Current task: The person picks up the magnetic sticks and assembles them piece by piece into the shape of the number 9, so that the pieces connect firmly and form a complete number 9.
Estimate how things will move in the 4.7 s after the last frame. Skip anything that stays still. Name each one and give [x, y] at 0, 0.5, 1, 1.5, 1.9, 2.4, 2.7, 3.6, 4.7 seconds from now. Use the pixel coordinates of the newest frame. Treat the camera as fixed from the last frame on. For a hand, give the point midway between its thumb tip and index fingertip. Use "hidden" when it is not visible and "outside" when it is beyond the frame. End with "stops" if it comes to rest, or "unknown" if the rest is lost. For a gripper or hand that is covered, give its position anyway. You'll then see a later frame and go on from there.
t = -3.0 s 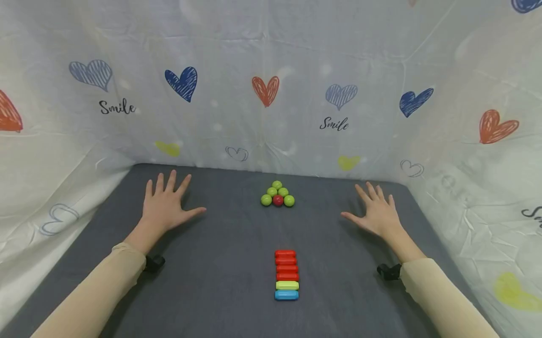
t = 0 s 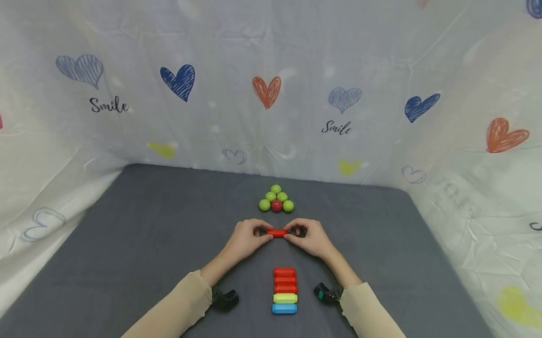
green magnetic ball: [288, 206] [288, 206] [288, 206] [288, 205] [288, 208] [292, 226] [293, 230] stops
left hand: [271, 233] [271, 233] [273, 234] [273, 234] [273, 235] [273, 235] [273, 235] [271, 231] [263, 204]
right hand: [283, 234] [283, 233] [292, 208] [286, 206] [285, 208] [287, 227] [289, 231] stops

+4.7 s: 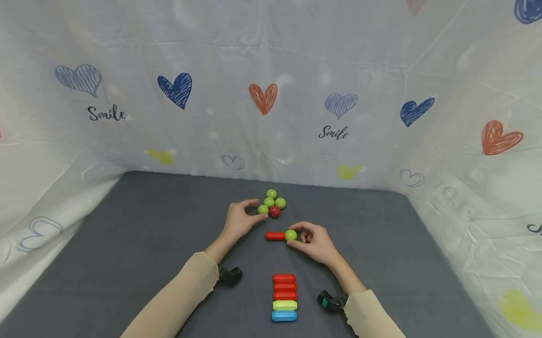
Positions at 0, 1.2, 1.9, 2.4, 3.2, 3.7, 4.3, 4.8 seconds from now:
green magnetic ball: [263, 210] [258, 228] stops
left hand: [262, 209] [258, 228] [260, 231] [260, 231] [260, 232] [265, 228] [280, 278] [280, 279]

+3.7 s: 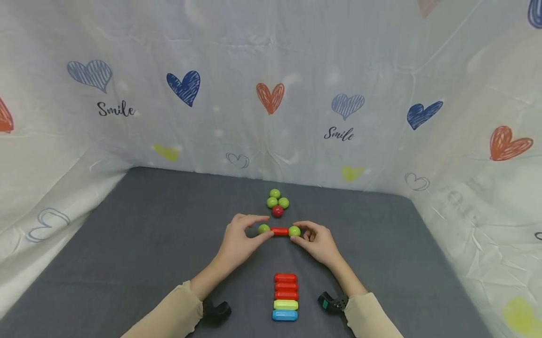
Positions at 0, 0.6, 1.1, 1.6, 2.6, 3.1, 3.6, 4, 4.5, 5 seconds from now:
red magnetic stick: [285, 277] [285, 277] [287, 278] [287, 277] [253, 243] [256, 242] [260, 245] stops
left hand: [269, 228] [282, 278] [282, 278] [282, 279] [249, 248] [252, 246] [260, 242] [263, 238] stops

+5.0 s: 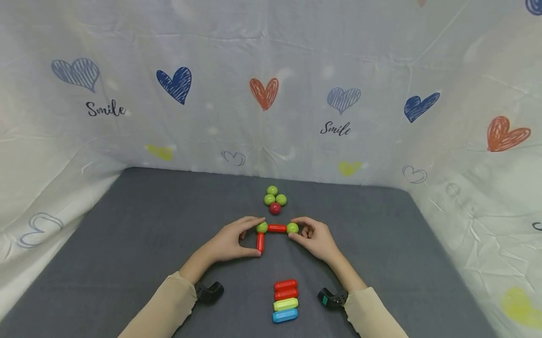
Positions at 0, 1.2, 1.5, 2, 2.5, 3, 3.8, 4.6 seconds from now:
green magnetic ball: [281, 199] [281, 199] [281, 199] [283, 199] [290, 211] [271, 255] [264, 258] [260, 257]
right hand: [287, 230] [283, 198] [280, 200] [282, 199] [288, 212] [270, 256] [265, 261] [262, 260]

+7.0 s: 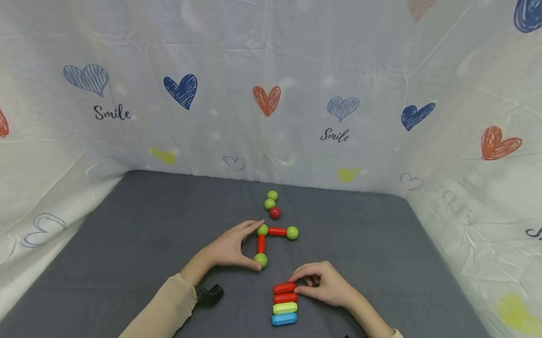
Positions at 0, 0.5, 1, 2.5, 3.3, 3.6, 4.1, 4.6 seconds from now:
red magnetic stick: [285, 287] [286, 277] [282, 260] stops
right hand: [289, 288] [291, 277] [286, 261] [283, 262] [284, 261] [285, 259] [288, 266] [288, 290]

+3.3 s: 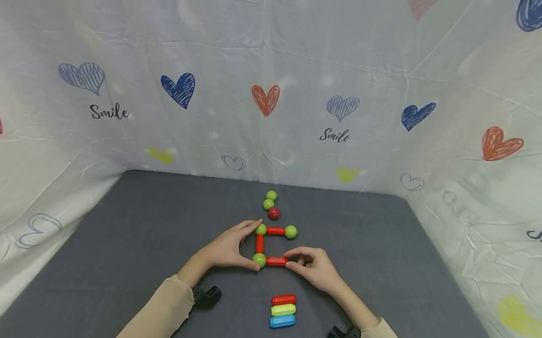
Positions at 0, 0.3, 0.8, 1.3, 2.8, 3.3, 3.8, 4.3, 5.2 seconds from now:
red magnetic stick: [284, 300] [284, 300] [284, 300] [284, 300] [308, 241] [304, 240] [300, 243] [294, 247] [290, 246]
right hand: [283, 262] [284, 260] [287, 268] [287, 291] [309, 245] [306, 244] [301, 248] [296, 254] [291, 256]

